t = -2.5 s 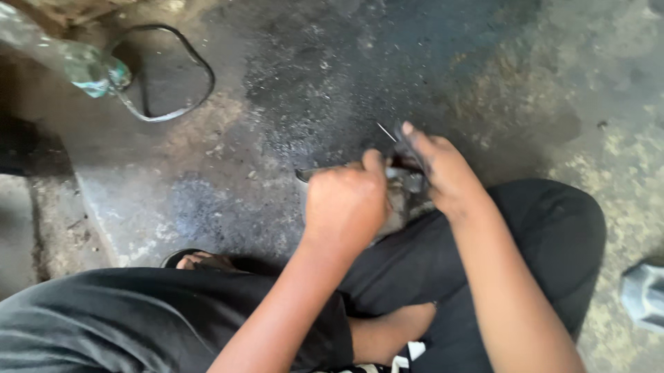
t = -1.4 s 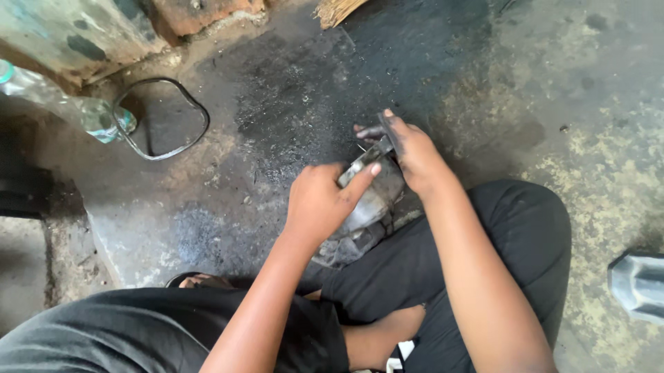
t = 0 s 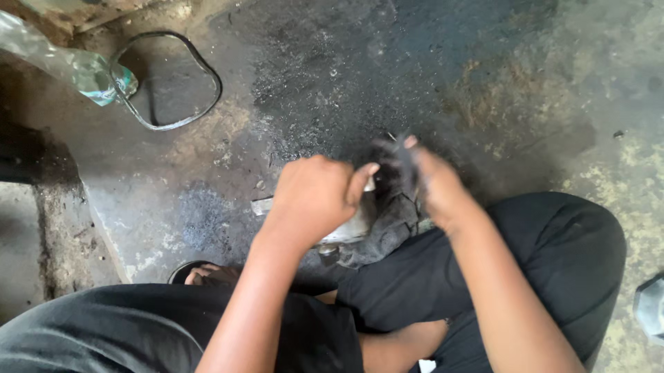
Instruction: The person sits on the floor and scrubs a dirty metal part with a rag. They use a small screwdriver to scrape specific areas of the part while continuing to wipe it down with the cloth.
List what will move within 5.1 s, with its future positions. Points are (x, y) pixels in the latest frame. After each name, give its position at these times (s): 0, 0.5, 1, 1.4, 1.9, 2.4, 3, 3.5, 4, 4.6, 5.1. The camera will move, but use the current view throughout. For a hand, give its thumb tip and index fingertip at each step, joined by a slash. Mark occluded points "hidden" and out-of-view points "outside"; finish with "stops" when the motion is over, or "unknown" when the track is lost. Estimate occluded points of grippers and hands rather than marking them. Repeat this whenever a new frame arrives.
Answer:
silver metal engine cover: (355, 216) (357, 213) (357, 205) (358, 202) (354, 207) (360, 193) (372, 200) (377, 206) (358, 203) (350, 189) (347, 195)
dark folded piece of sandpaper: (406, 166) (403, 165) (401, 164) (398, 161) (391, 150) (415, 154) (404, 142) (409, 157) (420, 164) (424, 130) (404, 158)
left hand: (372, 171)/(339, 196) (372, 169)/(342, 193) (364, 152)/(336, 187) (360, 147)/(333, 184) (354, 147)/(327, 184) (336, 131)/(315, 173) (378, 165)/(333, 184) (385, 163)/(341, 186) (367, 149)/(328, 178) (344, 130)/(311, 171) (336, 128)/(299, 169)
right hand: (413, 140)/(383, 148) (374, 156)/(371, 175) (405, 132)/(381, 147) (403, 135)/(370, 139) (386, 123)/(374, 143) (415, 126)/(382, 146) (405, 113)/(399, 128) (412, 140)/(409, 168) (441, 132)/(398, 155) (455, 104)/(418, 130) (416, 145)/(379, 139)

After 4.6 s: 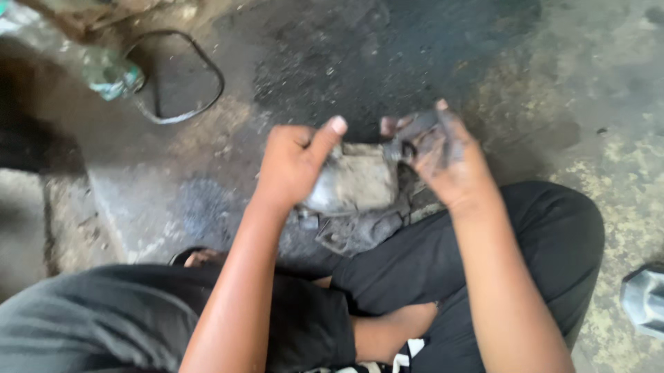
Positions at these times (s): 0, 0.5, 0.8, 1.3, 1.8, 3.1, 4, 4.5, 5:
silver metal engine cover: (348, 181) (345, 186) (343, 184) (344, 186) (347, 184) (363, 197) (349, 190) (349, 190) (363, 197)
dark folded piece of sandpaper: (417, 128) (398, 153) (393, 149) (396, 154) (396, 142) (410, 160) (400, 155) (409, 148) (406, 139)
left hand: (343, 125)/(312, 164) (335, 123)/(301, 162) (333, 122)/(303, 164) (336, 125)/(303, 161) (336, 123)/(305, 161) (369, 150)/(339, 177) (347, 131)/(313, 164) (345, 134)/(311, 170) (354, 141)/(335, 173)
right hand: (445, 105)/(411, 128) (408, 140)/(375, 135) (402, 140)/(389, 138) (399, 141)/(375, 144) (402, 136)/(380, 142) (412, 138)/(404, 151) (399, 154)/(391, 163) (409, 140)/(384, 151) (403, 143)/(396, 161)

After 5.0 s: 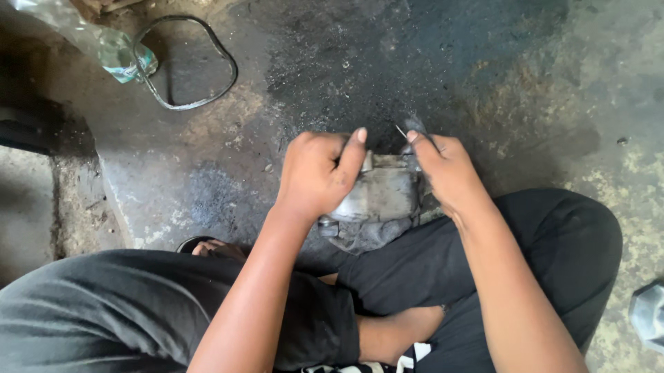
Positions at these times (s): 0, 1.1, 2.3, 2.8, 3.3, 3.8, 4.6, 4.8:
silver metal engine cover: (373, 192) (351, 186) (370, 189) (373, 192) (368, 188) (365, 188) (361, 186) (359, 187)
dark folded piece of sandpaper: (417, 133) (412, 144) (429, 146) (415, 146) (416, 147) (413, 155) (418, 149) (415, 149)
left hand: (367, 133)/(345, 165) (335, 118)/(307, 153) (357, 125)/(327, 163) (364, 128)/(343, 163) (356, 123)/(326, 160) (352, 122)/(324, 155) (343, 118)/(319, 154) (341, 119)/(317, 153)
right hand: (414, 137)/(404, 155) (413, 141)/(393, 149) (437, 127)/(400, 149) (406, 139)/(403, 159) (421, 134)/(402, 145) (428, 148)/(402, 148) (419, 133)/(394, 143) (418, 141)/(400, 152)

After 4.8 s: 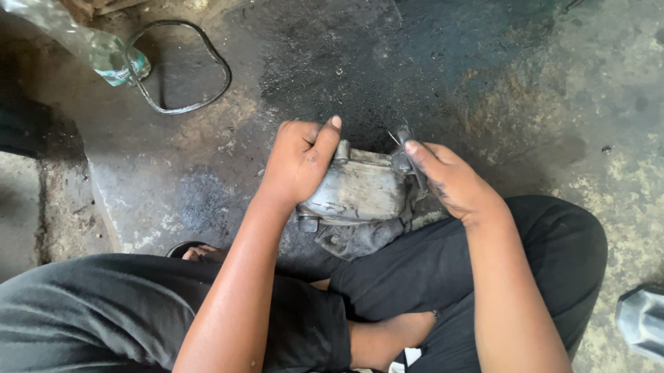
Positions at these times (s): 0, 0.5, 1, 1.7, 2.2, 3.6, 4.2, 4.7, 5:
silver metal engine cover: (355, 190) (376, 196) (355, 194) (348, 194) (372, 200) (352, 189) (367, 201) (342, 163) (329, 131)
dark folded piece of sandpaper: (410, 153) (418, 160) (416, 167) (410, 172) (450, 140) (410, 154) (420, 152) (445, 129) (411, 153)
left hand: (338, 122)/(314, 156) (376, 136)/(353, 170) (339, 125)/(315, 158) (336, 121)/(312, 154) (371, 135)/(345, 171) (339, 118)/(316, 155) (370, 125)/(350, 164) (286, 76)/(304, 109) (238, 116)/(290, 102)
right hand: (413, 145)/(396, 156) (414, 129)/(401, 151) (419, 140)/(393, 159) (404, 155)/(389, 163) (463, 109)/(419, 129) (411, 125)/(386, 142) (411, 137)/(412, 169) (478, 103)/(432, 111) (438, 111)/(403, 112)

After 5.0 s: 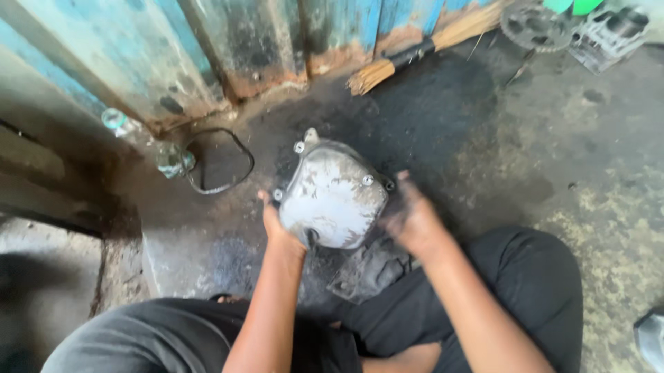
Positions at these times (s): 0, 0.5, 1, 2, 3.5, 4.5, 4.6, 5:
silver metal engine cover: (332, 195) (346, 194) (350, 205) (340, 214) (345, 210) (343, 225) (344, 223) (357, 222)
dark folded piece of sandpaper: (396, 205) (409, 192) (410, 188) (429, 174) (408, 183) (361, 198) (354, 202) (374, 185)
left hand: (262, 189)/(301, 176) (273, 170)/(319, 167) (289, 164)/(322, 170) (270, 172)/(304, 176) (292, 171)/(309, 185) (308, 175)/(308, 205) (313, 173)/(312, 205) (318, 178)/(316, 210)
right hand: (410, 172)/(386, 175) (422, 165)/(394, 168) (419, 164)/(393, 171) (432, 166)/(424, 160) (413, 183)/(419, 179) (351, 199)/(356, 188) (348, 206)/(352, 194) (369, 186)/(370, 178)

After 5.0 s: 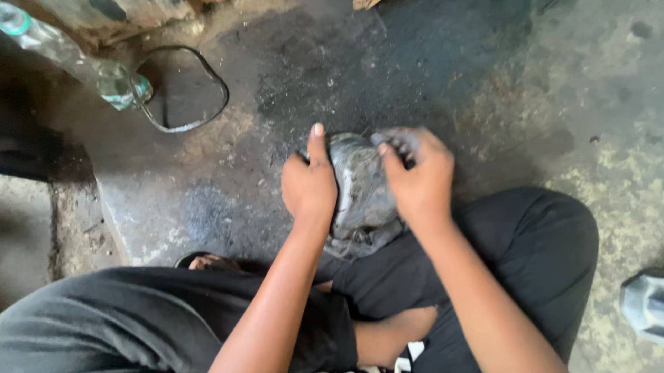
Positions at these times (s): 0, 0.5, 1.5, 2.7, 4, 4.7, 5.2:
silver metal engine cover: (361, 184) (351, 169) (349, 159) (354, 161) (327, 144) (335, 162) (357, 184)
dark folded piece of sandpaper: (388, 143) (479, 120) (411, 127) (409, 113) (405, 135) (463, 126) (461, 114)
left hand: (316, 130)/(311, 167) (277, 117)/(304, 142) (265, 109)/(312, 125) (262, 125)/(308, 142) (232, 135)/(289, 118) (229, 121)/(289, 117) (297, 124)/(318, 150)
right hand: (381, 144)/(383, 134) (460, 122)/(468, 108) (412, 144)/(414, 102) (413, 125)/(433, 76) (404, 143)/(410, 108) (472, 126)/(463, 132) (467, 116)/(459, 119)

